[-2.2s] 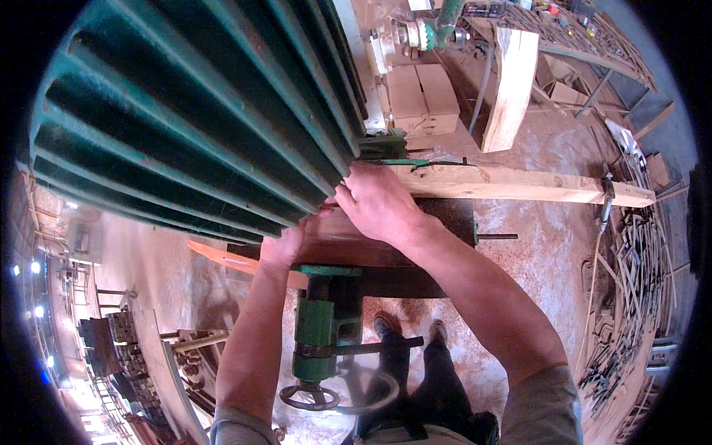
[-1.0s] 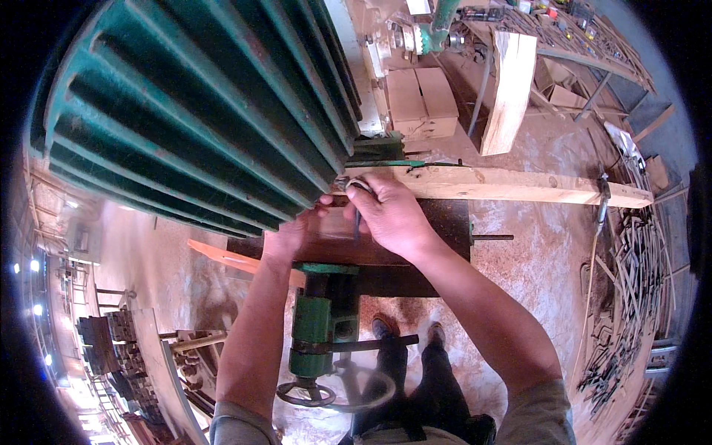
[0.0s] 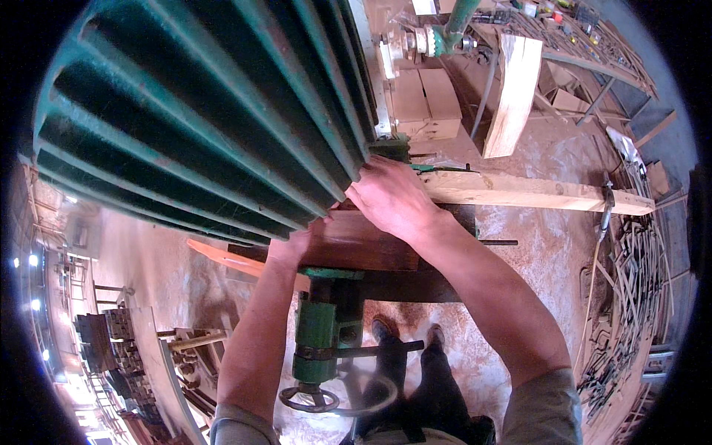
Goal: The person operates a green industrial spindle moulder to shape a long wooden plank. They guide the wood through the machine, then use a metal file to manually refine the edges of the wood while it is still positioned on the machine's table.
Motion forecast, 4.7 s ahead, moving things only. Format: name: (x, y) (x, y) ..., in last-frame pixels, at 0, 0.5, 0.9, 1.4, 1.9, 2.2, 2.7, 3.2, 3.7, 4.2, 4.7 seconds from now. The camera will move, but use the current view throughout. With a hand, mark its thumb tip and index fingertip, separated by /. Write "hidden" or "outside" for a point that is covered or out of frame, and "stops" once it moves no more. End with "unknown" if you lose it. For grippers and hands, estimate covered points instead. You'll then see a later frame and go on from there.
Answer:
small metal chuck key with string loop: hidden hidden hidden hidden (364, 182) (361, 189) (356, 202) (355, 199) (354, 196) (346, 202) (346, 209)
short dark metal rod tool: hidden hidden hidden hidden (365, 201) (360, 207) (350, 216) hidden hidden hidden hidden
left hand: (318, 196)/(326, 201) (316, 199)/(323, 201) (321, 199)/(326, 198) (315, 204)/(317, 199) (316, 199)/(318, 198) (318, 196)/(323, 195) (316, 198)/(318, 198) (313, 209)/(315, 204) (290, 201)/(285, 182) (296, 194)/(286, 178) (296, 203)/(290, 185)
right hand: (345, 184)/(353, 180) (341, 184)/(347, 176) (343, 181)/(355, 176) (349, 158)/(348, 178) (360, 162)/(354, 173) (343, 179)/(342, 180) (339, 172)/(340, 191) (350, 162)/(345, 181) (352, 202)/(354, 197) (337, 204)/(343, 194) (333, 202)/(343, 194)

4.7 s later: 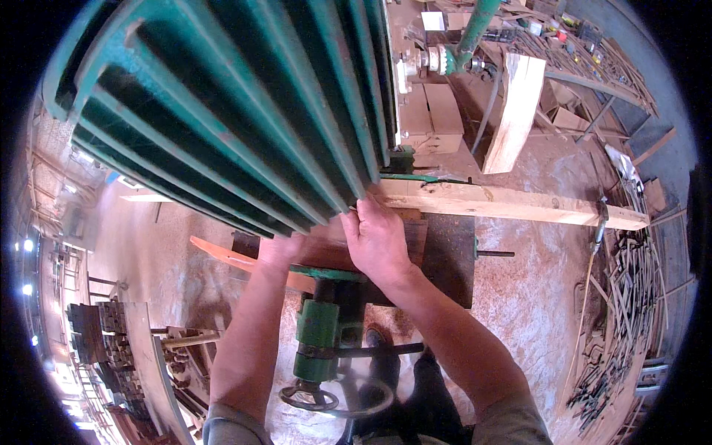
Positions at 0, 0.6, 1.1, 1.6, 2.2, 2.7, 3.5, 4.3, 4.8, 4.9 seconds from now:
small metal chuck key with string loop: (354, 214) (353, 221) (359, 216) (372, 206) (364, 210) (357, 214) hidden (356, 216) (376, 227) (375, 229)
short dark metal rod tool: hidden (350, 231) (347, 218) (362, 210) (352, 215) (343, 220) hidden hidden hidden hidden
left hand: (305, 205)/(300, 189) (316, 209)/(308, 196) (317, 212)/(310, 202) (315, 210)/(311, 194) (316, 211)/(309, 198) (314, 208)/(308, 196) (317, 210)/(305, 195) (317, 212)/(303, 187) (316, 205)/(319, 191) (316, 206)/(318, 192)
right hand: (342, 206)/(351, 199) (351, 191)/(351, 194) (348, 183)/(339, 194) (371, 167)/(360, 190) (350, 193)/(359, 189) (350, 172)/(346, 196) (350, 195)/(354, 186) (357, 182)/(349, 198) (365, 197)/(358, 197) (367, 194)/(363, 193)

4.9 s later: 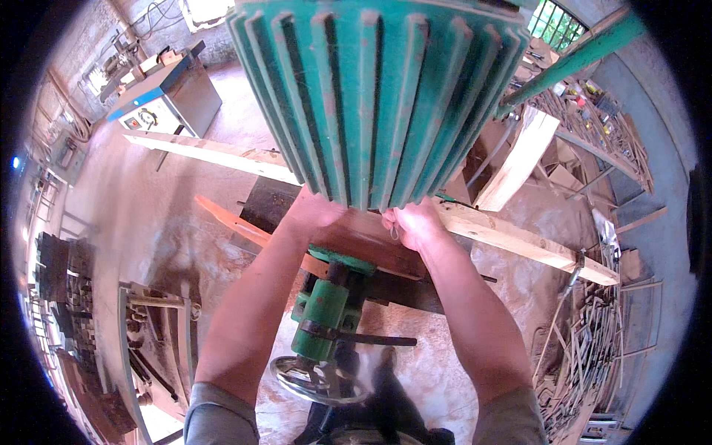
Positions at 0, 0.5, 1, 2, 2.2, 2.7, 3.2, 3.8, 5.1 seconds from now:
left hand: (348, 195)/(351, 183) (357, 190)/(359, 182) (344, 188)/(345, 168) (363, 196)/(362, 175) (363, 192)/(363, 175) (349, 193)/(348, 184) (355, 192)/(354, 166) (356, 185)/(360, 168) (379, 189)/(373, 165)
right hand: (394, 196)/(392, 195) (411, 185)/(403, 188) (393, 193)/(385, 193) (383, 195)/(381, 194) (385, 198)/(382, 192) (389, 195)/(389, 185) (399, 187)/(390, 192) (385, 188)/(381, 183) (380, 196)/(385, 192)

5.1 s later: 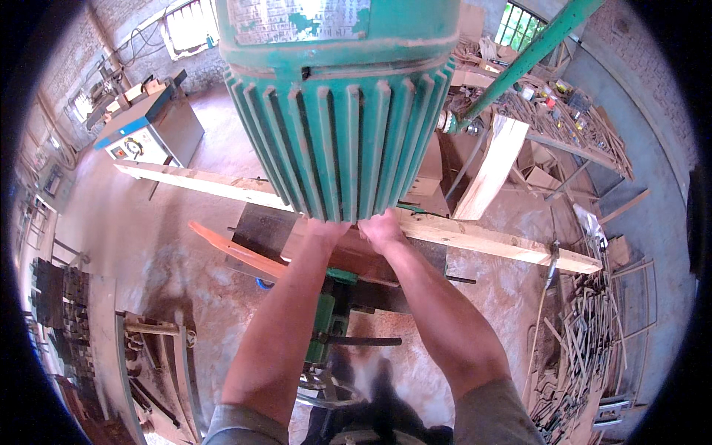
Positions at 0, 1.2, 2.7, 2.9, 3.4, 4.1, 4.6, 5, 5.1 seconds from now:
small metal chuck key with string loop: hidden hidden hidden hidden hidden (418, 254) (382, 317) (392, 333) (399, 335)
short dark metal rod tool: hidden hidden hidden hidden hidden (420, 275) (394, 329) (408, 359) (412, 349)
left hand: (353, 208)/(346, 188) (329, 213)/(329, 188) (353, 211)/(347, 189) (360, 208)/(351, 184) (349, 212)/(345, 196) (341, 217)/(338, 202) (398, 352)/(399, 335) (399, 364)/(404, 360) (417, 364)/(420, 361)
right hand: (354, 215)/(359, 211) (375, 194)/(365, 203) (361, 219)/(361, 215) (362, 220)/(363, 213) (363, 208)/(357, 208) (432, 241)/(417, 252) (400, 308)/(379, 316) (412, 323)/(394, 336) (414, 327)/(401, 338)

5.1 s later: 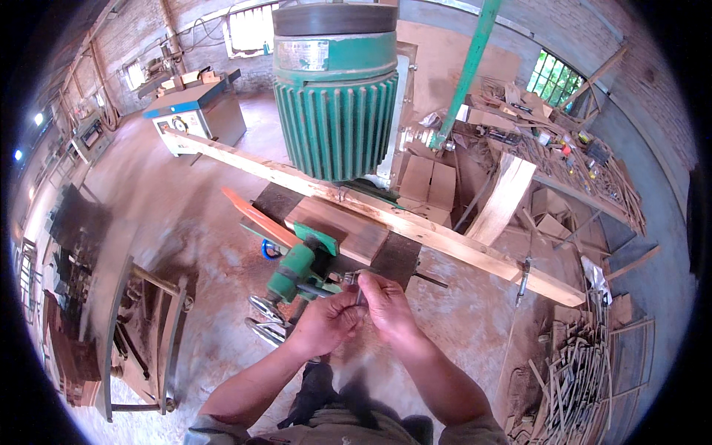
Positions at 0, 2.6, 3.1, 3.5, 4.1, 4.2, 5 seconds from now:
small metal chuck key with string loop: (350, 279) (195, 280) (199, 209) (225, 202) (237, 195) (237, 193) (245, 219)
green feed lever with white handle: (479, 42) (551, 91) (355, 279) (473, 353) outside outside (444, 433)
short dark metal rod tool: (359, 296) hidden outside hidden hidden hidden hidden
left hand: (360, 309)/(365, 311) (191, 288)/(196, 290) (194, 216)/(200, 218) (220, 195)/(224, 203) (235, 186)/(232, 199) (236, 186)/(234, 198) (239, 216)/(245, 222)

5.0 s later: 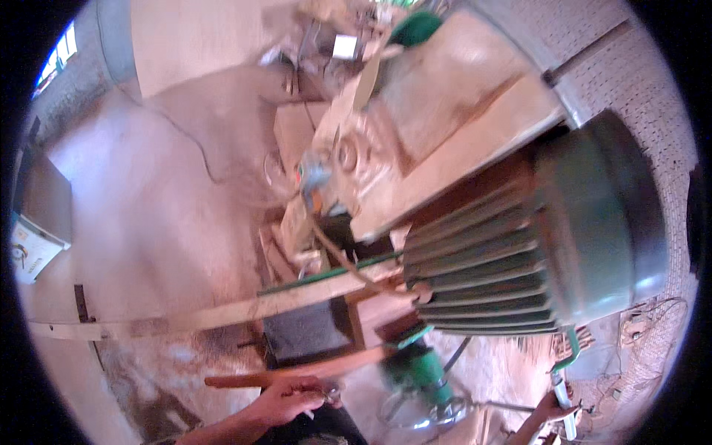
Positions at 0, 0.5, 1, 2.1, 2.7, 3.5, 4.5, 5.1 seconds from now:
green feed lever with white handle: (574, 349) (572, 336) (557, 342) (592, 333) (590, 338) stops
left hand: (321, 401)/(335, 397) (328, 383)/(336, 381) (336, 396)/(342, 397) (331, 414)/(338, 416) (326, 400)/(335, 401) (326, 388)/(333, 385) stops
right hand: (577, 403)/(573, 396) (583, 398)/(574, 392) (569, 398)/(560, 391) (602, 396)/(595, 384) stops

